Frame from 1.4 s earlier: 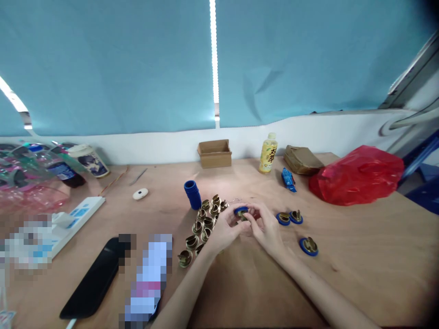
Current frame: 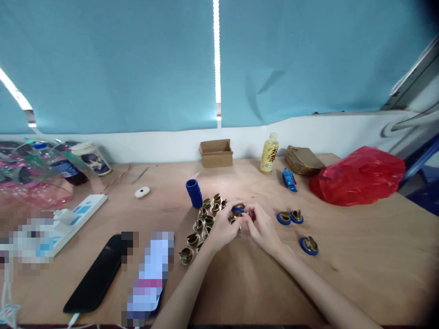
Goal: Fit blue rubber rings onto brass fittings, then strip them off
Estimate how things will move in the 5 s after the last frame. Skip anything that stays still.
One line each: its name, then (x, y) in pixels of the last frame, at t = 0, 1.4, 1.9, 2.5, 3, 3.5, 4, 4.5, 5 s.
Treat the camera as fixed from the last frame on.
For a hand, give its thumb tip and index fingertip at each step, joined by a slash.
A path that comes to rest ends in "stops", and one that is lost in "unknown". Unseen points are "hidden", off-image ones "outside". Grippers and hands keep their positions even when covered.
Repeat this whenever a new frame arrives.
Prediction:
blue rubber ring: (239, 209) (241, 206) (222, 195) (190, 182) stops
round brass fitting: (239, 211) (244, 210) (240, 209) (240, 211) (241, 207) (240, 210) (244, 213) (231, 204) hidden
left hand: (243, 217)/(245, 203) (246, 212)/(244, 202) (225, 201)/(223, 189) (192, 183)/(182, 175) (217, 192)/(216, 184) (242, 210)/(244, 205) (245, 212)/(248, 208) (232, 202)/(234, 199) (244, 218)/(246, 215)
right hand: (247, 214)/(245, 215) (249, 207)/(251, 213) (246, 208)/(253, 215) (244, 210)/(251, 217) (242, 213)/(252, 216) (242, 213)/(246, 218) (242, 212)/(251, 225) (250, 205)/(255, 218) (249, 210)/(243, 206)

